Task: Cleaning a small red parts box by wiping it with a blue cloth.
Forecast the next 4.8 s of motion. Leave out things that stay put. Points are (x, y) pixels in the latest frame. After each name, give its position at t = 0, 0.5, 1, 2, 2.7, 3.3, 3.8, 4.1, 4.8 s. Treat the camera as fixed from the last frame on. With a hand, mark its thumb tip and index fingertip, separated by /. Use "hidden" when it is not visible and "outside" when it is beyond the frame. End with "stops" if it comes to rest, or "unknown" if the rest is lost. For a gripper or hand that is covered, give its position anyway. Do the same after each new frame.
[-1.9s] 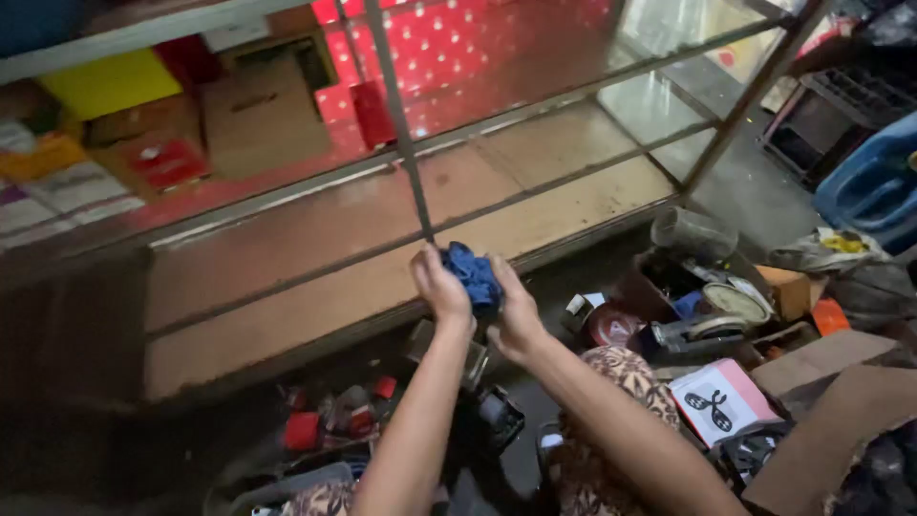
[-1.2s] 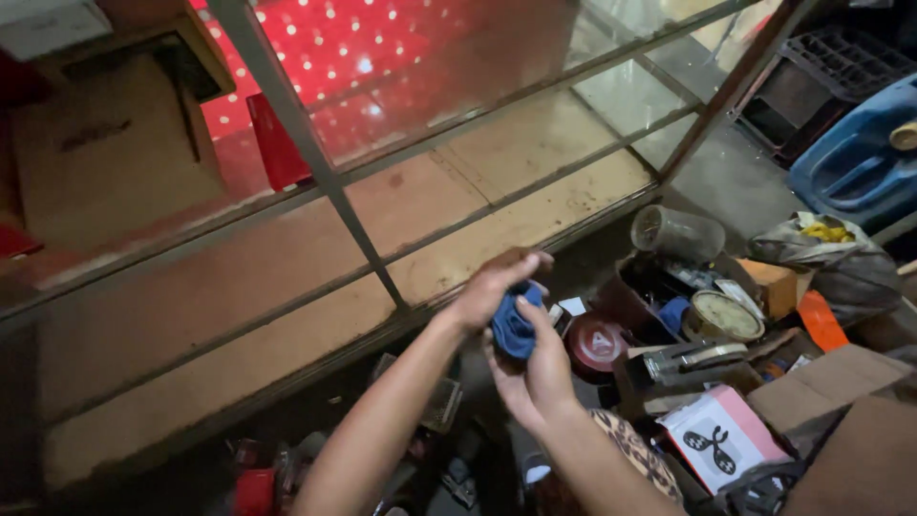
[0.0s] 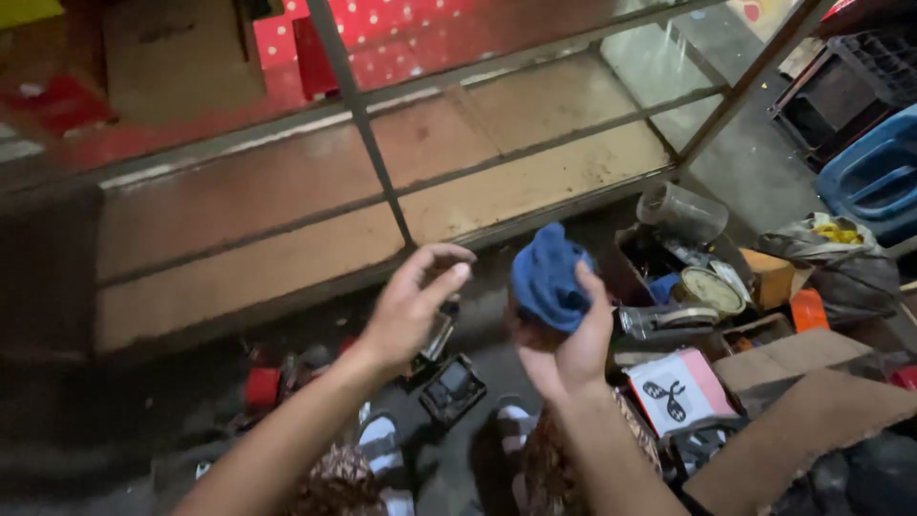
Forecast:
blue cloth: (552, 280) (538, 268) (386, 267) (283, 284) (319, 269) (340, 359) (359, 279) (430, 264) (338, 347)
left hand: (463, 272)/(468, 254) (222, 348)/(244, 332) (269, 337)/(277, 296) (252, 286)/(270, 240) (245, 274)/(253, 265) (290, 358)/(298, 285) (308, 322)/(314, 310) (405, 449)/(424, 412) (310, 340)/(330, 293)
right hand: (583, 259)/(560, 262) (572, 261)/(543, 238) (419, 259)/(402, 239) (307, 253)/(315, 247) (371, 271)/(386, 262) (353, 309)/(359, 309) (424, 237)/(412, 215) (420, 229)/(411, 225) (401, 267)/(378, 269)

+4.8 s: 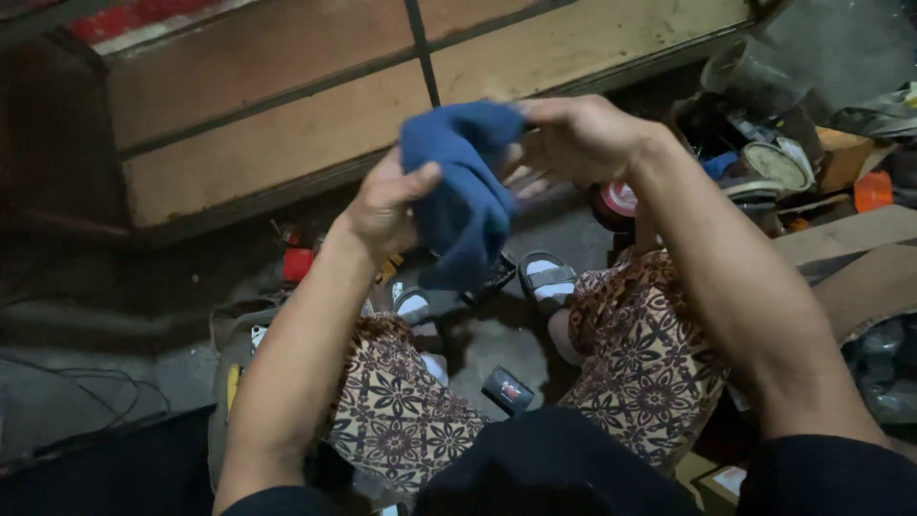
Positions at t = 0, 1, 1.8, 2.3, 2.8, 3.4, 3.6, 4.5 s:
blue cloth: (461, 186) (443, 125) (474, 151) (460, 147) (462, 147) (454, 137) (450, 136) (486, 227)
left hand: (463, 154)/(468, 117) (342, 107)/(351, 98) (377, 157)/(367, 131) (367, 154)/(365, 119) (365, 160)/(363, 122) (353, 143)/(348, 118) (355, 133)/(348, 121) (418, 210)/(434, 201)
right hand: (519, 109)/(488, 116) (550, 39)/(542, 36) (543, 84)/(533, 56) (551, 129)/(539, 85) (557, 102)/(545, 88) (557, 99)/(545, 68) (553, 115)/(544, 79) (549, 158)/(521, 168)

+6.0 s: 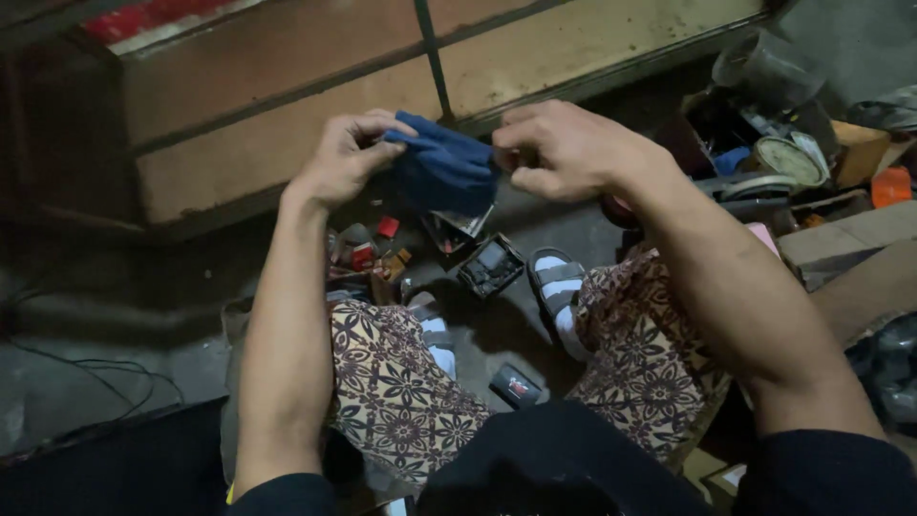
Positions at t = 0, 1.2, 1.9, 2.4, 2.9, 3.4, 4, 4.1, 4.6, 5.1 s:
blue cloth: (444, 168) (491, 144) (467, 148) (481, 124) (491, 113) (491, 95) (496, 123) (506, 120) (510, 118) (506, 130)
left hand: (406, 154)/(414, 137) (443, 154)/(416, 78) (440, 169)/(437, 126) (444, 143)/(444, 126) (448, 154)/(449, 107) (474, 152)/(435, 86) (504, 197)/(527, 129) (520, 218)/(531, 143) (553, 239)/(545, 182) (469, 160)/(439, 120)
right hand: (516, 174)/(514, 169) (513, 87)/(521, 34) (502, 157)/(488, 133) (523, 105)/(497, 80) (544, 69)/(515, 85) (573, 35)/(504, 40) (565, 77)/(476, 93) (592, 71)/(483, 78) (608, 64)/(493, 81) (579, 84)/(483, 83)

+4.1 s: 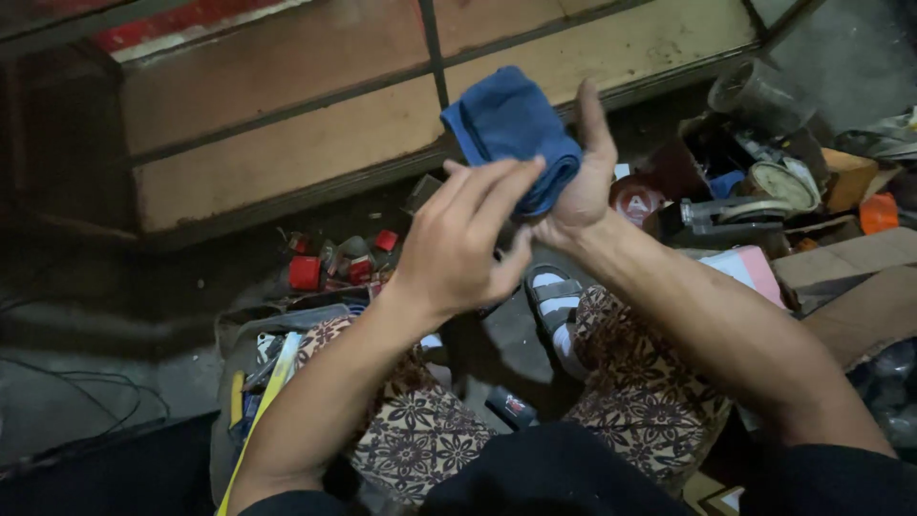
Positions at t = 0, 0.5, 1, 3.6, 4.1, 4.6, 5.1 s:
small red parts box: (304, 274) (304, 274) (304, 274) (328, 245) (329, 245) (317, 196) (394, 144)
left hand: (523, 232)/(537, 159) (557, 253)/(549, 198) (474, 174)/(446, 134) (333, 257)/(310, 238) (350, 255)/(335, 246) (308, 198)/(322, 197) (339, 117)/(409, 136)

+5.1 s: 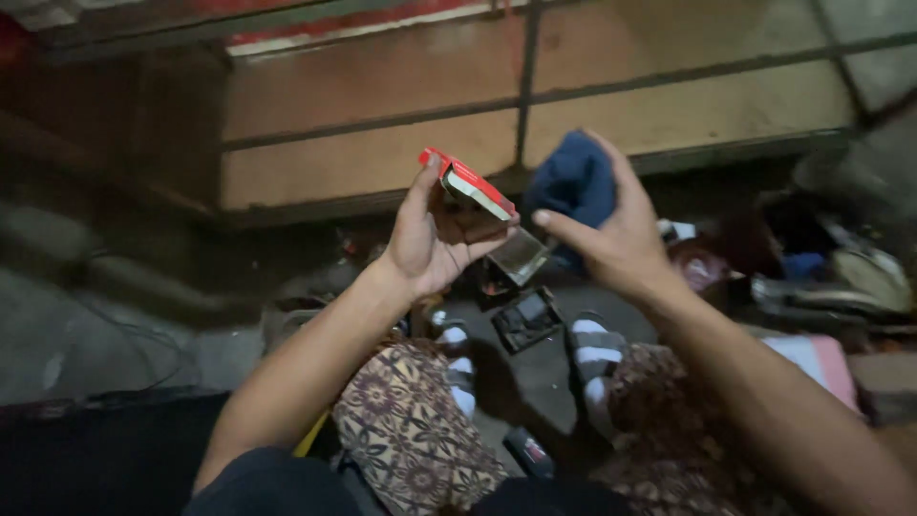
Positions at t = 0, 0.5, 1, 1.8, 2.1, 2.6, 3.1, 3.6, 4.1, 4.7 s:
blue cloth: (570, 189) (556, 170) (550, 182) (562, 181) (555, 201) (571, 195) (562, 197) (555, 209) (560, 220) (552, 234)
small red parts box: (468, 189) (484, 199) (484, 207) (495, 211) (491, 211) (503, 225) (502, 234) (497, 240) (493, 228) (491, 232)
left hand: (428, 158)/(481, 183) (459, 159)/(498, 203) (493, 197)/(505, 210) (513, 260)/(477, 170) (498, 256)/(477, 170) (505, 273)/(497, 182) (504, 277)/(501, 191) (517, 280)/(524, 199) (533, 271)/(511, 180) (534, 269)/(512, 186)
right hand: (543, 222)/(582, 132) (512, 210)/(551, 117) (517, 216)/(538, 135) (515, 215)/(560, 129) (524, 209)/(550, 145) (531, 216)/(556, 143) (519, 235)/(548, 153) (513, 237)/(551, 160) (523, 266)/(552, 169) (512, 258)/(542, 194)

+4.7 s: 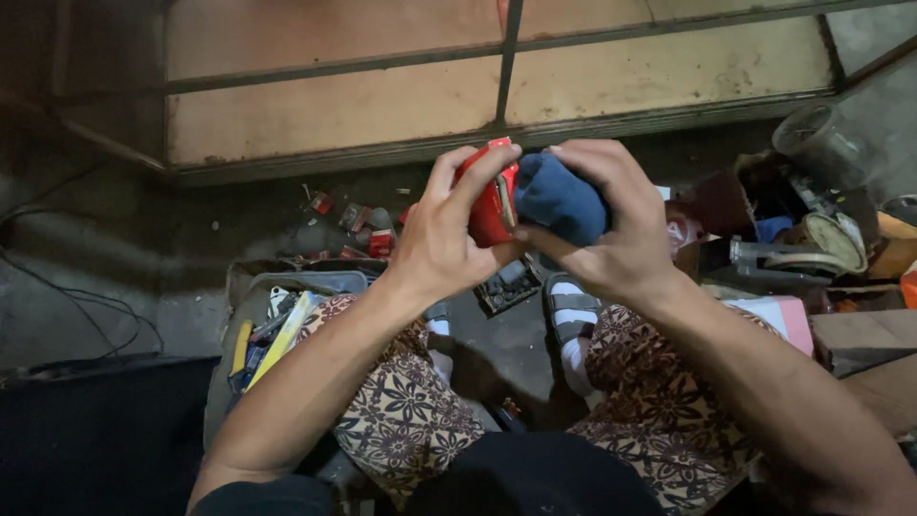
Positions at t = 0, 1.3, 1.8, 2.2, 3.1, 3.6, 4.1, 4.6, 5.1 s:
blue cloth: (560, 199) (575, 166) (578, 153) (655, 102) (574, 140) (510, 206) (517, 211) (576, 157) (554, 179)
small red parts box: (491, 196) (488, 178) (509, 180) (482, 143) (519, 211) (507, 168) (497, 179) (518, 205) (523, 229)
left hand: (536, 237)/(515, 145) (473, 167)/(468, 140) (538, 236)/(490, 136) (455, 165)/(475, 122) (495, 229)/(527, 154) (482, 193)/(514, 141) (478, 210)/(499, 145) (503, 222)/(518, 166) (523, 247)/(521, 167)
right hand: (515, 225)/(551, 154) (525, 203)/(549, 130) (524, 174)/(555, 122) (719, 78)/(684, 26) (542, 135)/(562, 105) (504, 209)/(515, 182) (498, 219)/(515, 181) (583, 152)/(569, 109) (595, 143)/(547, 126)

